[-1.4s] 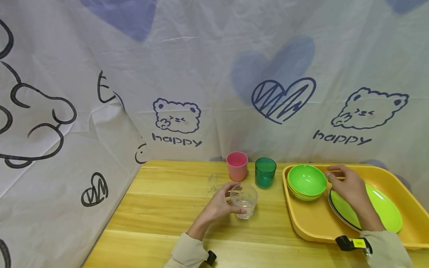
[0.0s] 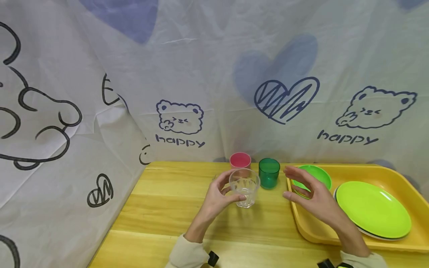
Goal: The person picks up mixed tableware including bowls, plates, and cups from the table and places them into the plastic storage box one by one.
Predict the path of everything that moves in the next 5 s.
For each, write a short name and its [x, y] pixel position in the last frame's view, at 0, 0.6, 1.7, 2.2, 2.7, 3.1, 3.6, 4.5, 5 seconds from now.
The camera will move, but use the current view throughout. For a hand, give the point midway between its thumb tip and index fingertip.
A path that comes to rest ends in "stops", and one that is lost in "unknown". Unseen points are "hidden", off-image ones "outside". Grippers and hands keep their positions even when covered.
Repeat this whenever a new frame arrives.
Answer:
clear glass cup: [245, 188] [251, 189] [258, 194] [271, 194] [298, 193] [321, 199] [332, 205] [329, 212] [327, 213]
left hand: [238, 179] [243, 181] [250, 186] [246, 185] [235, 177] [231, 169] [234, 166] [238, 163] [238, 162]
right hand: [279, 176] [260, 184] [258, 187] [269, 187] [294, 185] [315, 190] [325, 199] [323, 206] [321, 206]

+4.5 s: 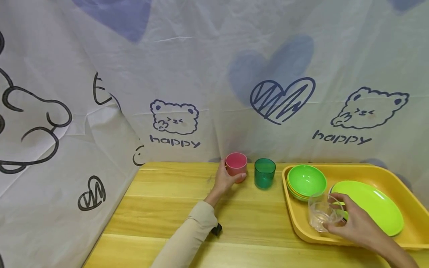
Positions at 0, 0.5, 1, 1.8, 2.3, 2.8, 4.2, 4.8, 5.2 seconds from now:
clear glass cup: [325, 212] [323, 212] [324, 213] [325, 221] stops
pink plastic cup: [236, 167] [237, 167] [238, 168] [238, 177] [239, 185] [250, 192] [263, 199] [268, 199] [287, 194]
left hand: [234, 163] [233, 162] [234, 163] [233, 172] [235, 179] [242, 186] [252, 191] [253, 187] [248, 173]
right hand: [319, 206] [317, 206] [319, 200] [308, 185] [295, 182] [280, 185] [261, 192] [267, 191] [284, 185]

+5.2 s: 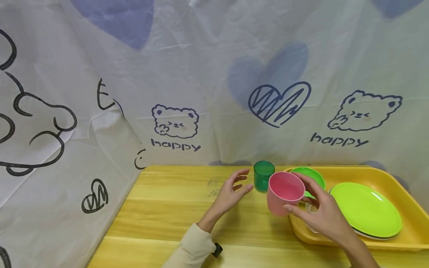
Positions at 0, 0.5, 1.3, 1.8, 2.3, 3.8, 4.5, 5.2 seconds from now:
pink plastic cup: [285, 194] [309, 193] [335, 196] [330, 201] stops
translucent green cup: [263, 175] [263, 175] [264, 176] [265, 175] [265, 174] [253, 171] [253, 182] [252, 190]
left hand: [248, 175] [253, 168] [260, 168] [260, 167] [260, 168] [247, 165] [246, 175] [245, 183]
right hand: [282, 186] [306, 186] [331, 186] [325, 193] [323, 196] [322, 183] [294, 183] [268, 185]

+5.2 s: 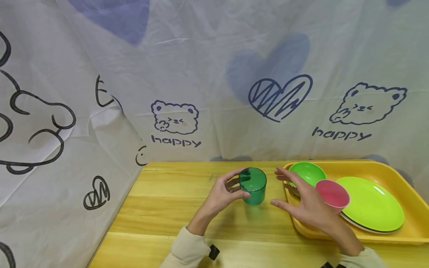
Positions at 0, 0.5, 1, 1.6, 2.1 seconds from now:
translucent green cup: [253, 186] [258, 192] [260, 196] [268, 192] hidden
left hand: [246, 179] [249, 185] [252, 188] [251, 184] unknown
right hand: [269, 181] [261, 185] [259, 190] [267, 185] unknown

